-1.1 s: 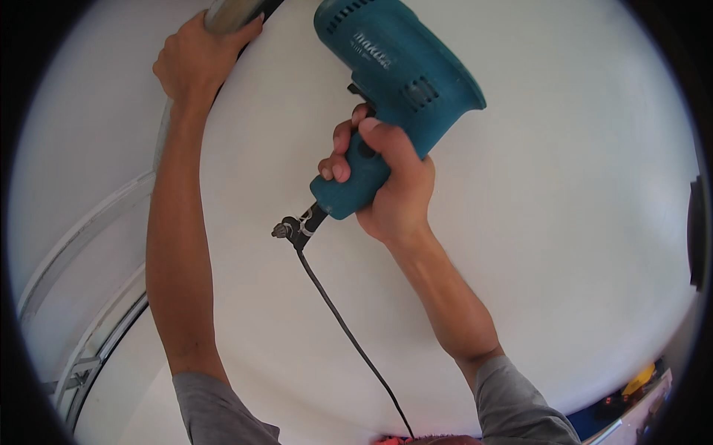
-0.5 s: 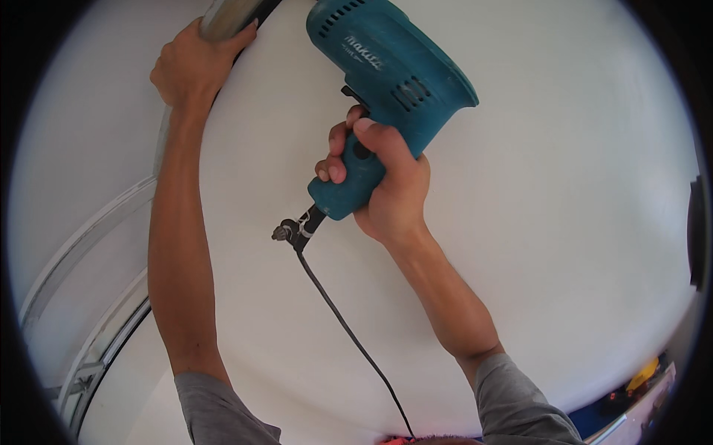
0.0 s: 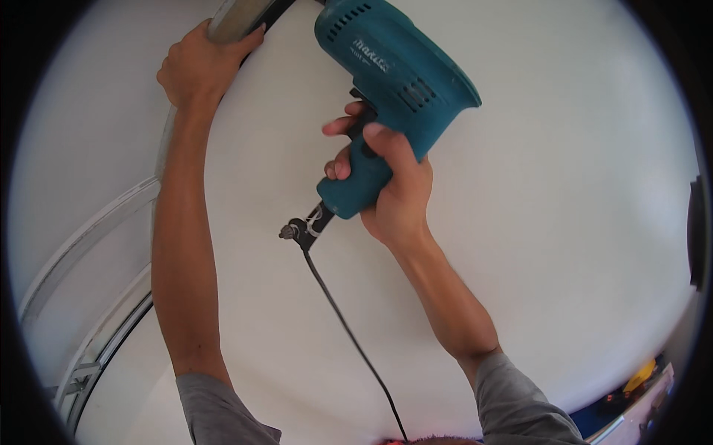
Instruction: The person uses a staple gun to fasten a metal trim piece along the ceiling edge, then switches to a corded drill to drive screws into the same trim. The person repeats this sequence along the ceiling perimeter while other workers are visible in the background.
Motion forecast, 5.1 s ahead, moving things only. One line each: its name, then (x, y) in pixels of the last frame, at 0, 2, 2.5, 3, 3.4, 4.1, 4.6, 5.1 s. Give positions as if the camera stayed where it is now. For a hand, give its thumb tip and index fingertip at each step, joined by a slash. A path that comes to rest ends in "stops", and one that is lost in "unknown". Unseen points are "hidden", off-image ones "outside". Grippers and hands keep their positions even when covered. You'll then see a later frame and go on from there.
teal Makita corded drill: (393, 91) (344, 261) (305, 264) (345, 214) (403, 88) (370, 12) (361, 12) (338, 10)
right hand: (366, 132)/(352, 115) (325, 295)/(329, 281) (295, 303)/(298, 295) (312, 270)/(330, 250) (398, 153)/(386, 129) (356, 29)/(346, 27) (346, 28)/(336, 23) (321, 26)/(312, 21)

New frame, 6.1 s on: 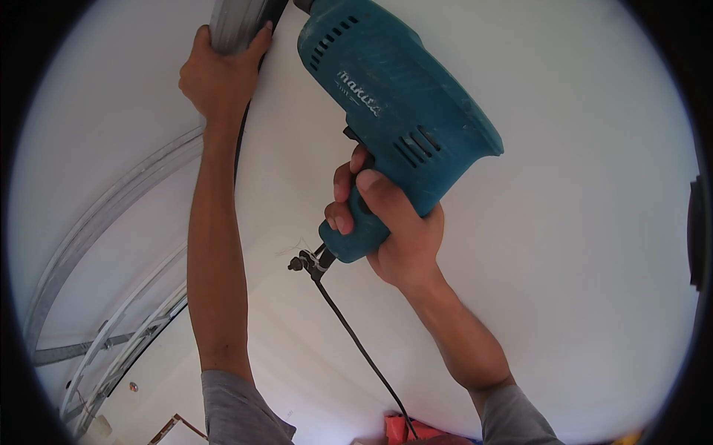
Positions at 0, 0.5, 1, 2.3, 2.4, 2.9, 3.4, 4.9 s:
teal Makita corded drill: (392, 120) (400, 117) (393, 120) (391, 120) (390, 120) (388, 118) (397, 115) (492, 427)
left hand: (275, 27)/(224, 40) (276, 31)/(225, 37) (277, 30)/(224, 41) (274, 27)/(222, 38) (275, 28)/(223, 39) (273, 28)/(220, 38) (272, 27)/(219, 38) (280, 24)/(210, 20)
right hand: (362, 177)/(355, 163) (367, 172)/(361, 161) (358, 177)/(352, 159) (354, 179)/(350, 154) (354, 180)/(350, 156) (357, 176)/(352, 170) (370, 172)/(354, 141) outside/(482, 433)

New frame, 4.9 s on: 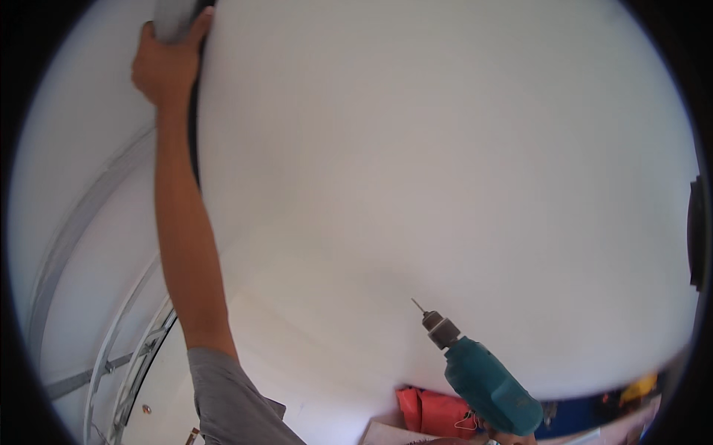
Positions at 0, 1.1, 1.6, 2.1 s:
teal Makita corded drill: (488, 384) outside (526, 434) hidden
right hand: (474, 416)/(478, 391) outside (531, 444)/(535, 437) outside

